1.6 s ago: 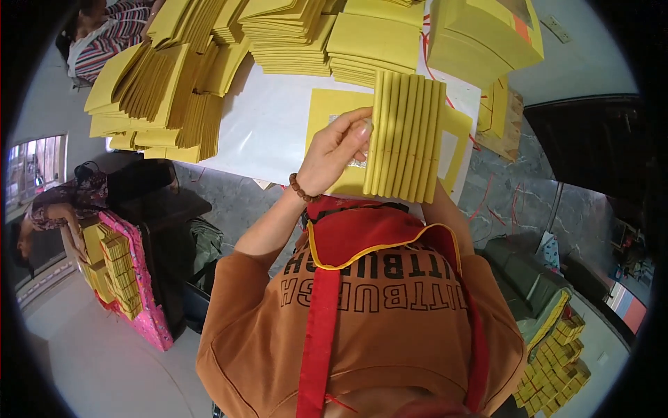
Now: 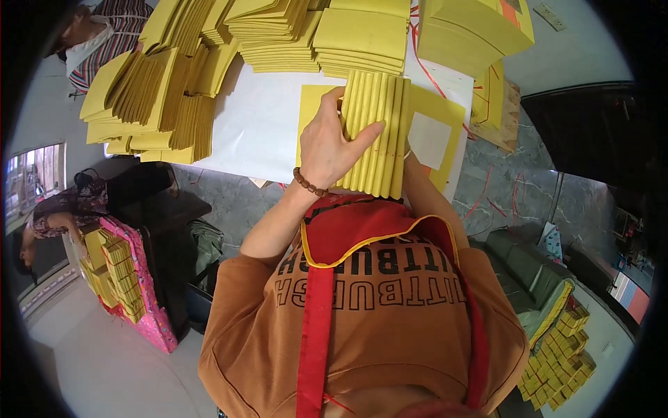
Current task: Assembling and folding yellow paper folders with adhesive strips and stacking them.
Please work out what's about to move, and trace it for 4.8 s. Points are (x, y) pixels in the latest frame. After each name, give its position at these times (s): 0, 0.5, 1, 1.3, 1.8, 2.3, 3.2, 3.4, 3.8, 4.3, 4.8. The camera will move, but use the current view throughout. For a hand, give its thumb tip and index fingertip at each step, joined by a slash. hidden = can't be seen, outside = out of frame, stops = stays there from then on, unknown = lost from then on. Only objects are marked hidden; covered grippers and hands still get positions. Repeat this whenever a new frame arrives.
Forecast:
stack of folded yellow papers: (374, 134) (341, 130) (271, 105) (270, 100) (269, 95) stops
left hand: (380, 128)/(341, 94) (331, 129)/(297, 96) (256, 113)/(254, 115) (257, 109)/(254, 121) (351, 160)/(351, 147) (395, 180)/(399, 174) (397, 161)/(395, 161) (397, 154)/(395, 156) (396, 161)/(395, 160) (393, 191)/(418, 178) (405, 176)/(415, 166)
right hand: (393, 116)/(360, 108) (353, 118)/(349, 98) (395, 107)/(392, 98) (464, 128)/(463, 120) (457, 159)/(462, 150) (438, 165)/(433, 165) (450, 163)/(437, 157) (435, 172)/(435, 156) (430, 177)/(433, 162) (434, 177)/(433, 167) (438, 174)/(437, 161)

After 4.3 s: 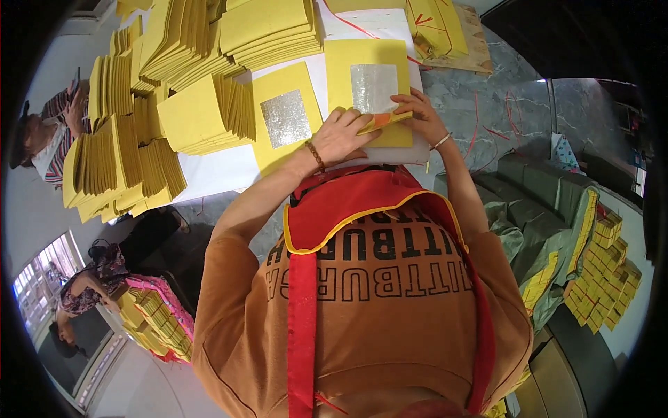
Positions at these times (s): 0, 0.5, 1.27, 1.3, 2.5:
yellow sheet with silver foil and orange strip: (369, 91) (370, 87) (373, 114) (373, 112) (371, 94)
left hand: (363, 152)/(381, 130) (365, 133)/(372, 119) (333, 138)/(345, 127) (335, 136)/(342, 126) (350, 100)/(341, 79)
right hand: (401, 123)/(396, 113) (404, 119)/(398, 106) (406, 142)/(400, 132) (405, 142)/(399, 132) (394, 101)/(400, 88)

